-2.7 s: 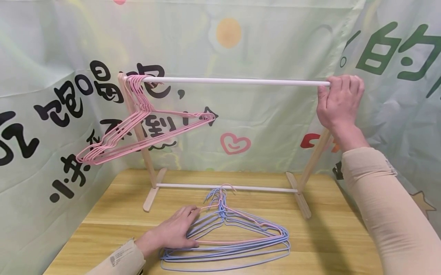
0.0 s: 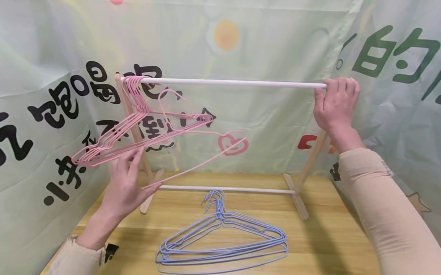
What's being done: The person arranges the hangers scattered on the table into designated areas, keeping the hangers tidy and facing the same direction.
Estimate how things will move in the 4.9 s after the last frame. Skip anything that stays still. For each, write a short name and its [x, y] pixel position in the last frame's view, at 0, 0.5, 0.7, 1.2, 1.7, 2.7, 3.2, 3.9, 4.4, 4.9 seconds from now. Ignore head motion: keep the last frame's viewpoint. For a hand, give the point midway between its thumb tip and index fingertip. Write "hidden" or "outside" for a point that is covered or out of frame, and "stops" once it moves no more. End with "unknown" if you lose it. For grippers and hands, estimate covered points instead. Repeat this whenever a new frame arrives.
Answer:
pink wire hanger: [179, 149] [159, 133] [155, 129] [152, 133] stops
left hand: [155, 165] [138, 147] [135, 142] [134, 142] [135, 146] [132, 146] [132, 145] [129, 130] [121, 103] [121, 99]
right hand: [327, 84] [327, 85] [328, 84] [329, 85] [330, 85] [329, 85] [329, 85] [330, 86] [330, 80] [323, 108]

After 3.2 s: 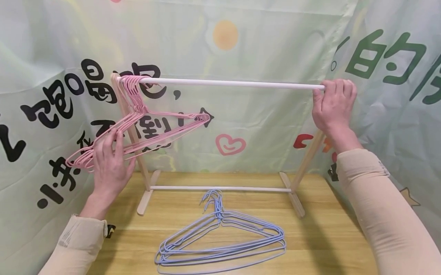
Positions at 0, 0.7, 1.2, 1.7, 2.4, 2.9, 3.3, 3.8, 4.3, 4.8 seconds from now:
left hand: [130, 145] [128, 130] [119, 102] [119, 99] [124, 106] stops
right hand: [325, 86] [325, 86] [326, 81] [320, 108] [278, 162] [256, 186] [252, 210] [246, 225] [247, 235] [246, 233]

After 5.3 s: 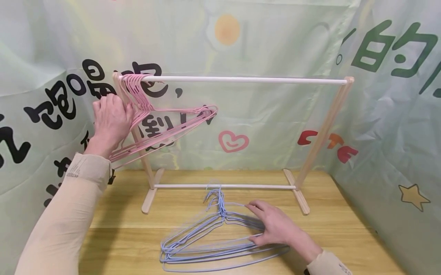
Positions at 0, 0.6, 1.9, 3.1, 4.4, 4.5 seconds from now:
blue wire hanger: [222, 223] [236, 192] [293, 135] [321, 134] [326, 137] [326, 137]
right hand: [252, 223] [267, 200] [321, 153] [346, 150] [343, 152] [339, 153]

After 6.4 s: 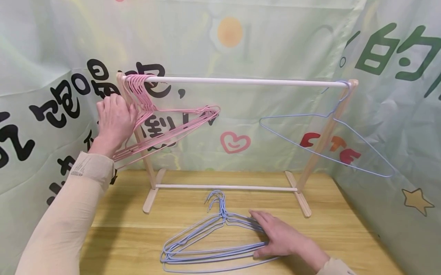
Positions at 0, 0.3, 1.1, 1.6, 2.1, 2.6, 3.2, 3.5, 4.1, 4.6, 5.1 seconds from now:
blue wire hanger: [225, 232] [224, 233] [223, 235] [224, 236] [223, 236] [223, 235] [224, 233] [224, 228] [225, 228] [229, 214] [241, 193]
right hand: [256, 233] [254, 236] [256, 243] [256, 241] [253, 237] [253, 233] [256, 228] [256, 218] [256, 230] [263, 220] [275, 200]

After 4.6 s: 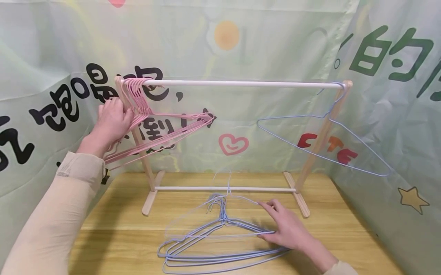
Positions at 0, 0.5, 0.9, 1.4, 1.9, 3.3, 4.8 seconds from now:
blue wire hanger: [228, 215] [239, 194] [252, 168] [276, 138] [295, 127] [313, 137] [313, 139]
right hand: [262, 220] [273, 200] [287, 178] [311, 152] [328, 141] [347, 154] [263, 199]

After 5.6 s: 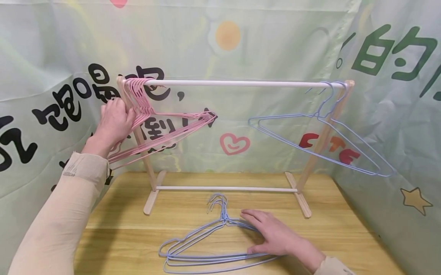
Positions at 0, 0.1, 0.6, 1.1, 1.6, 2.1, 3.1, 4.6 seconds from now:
blue wire hanger: [226, 238] [226, 238] [226, 238] [225, 240] [225, 235] [226, 234] [224, 232] [223, 214]
right hand: [247, 234] [247, 238] [246, 243] [248, 243] [249, 241] [247, 241] [250, 230] [245, 217]

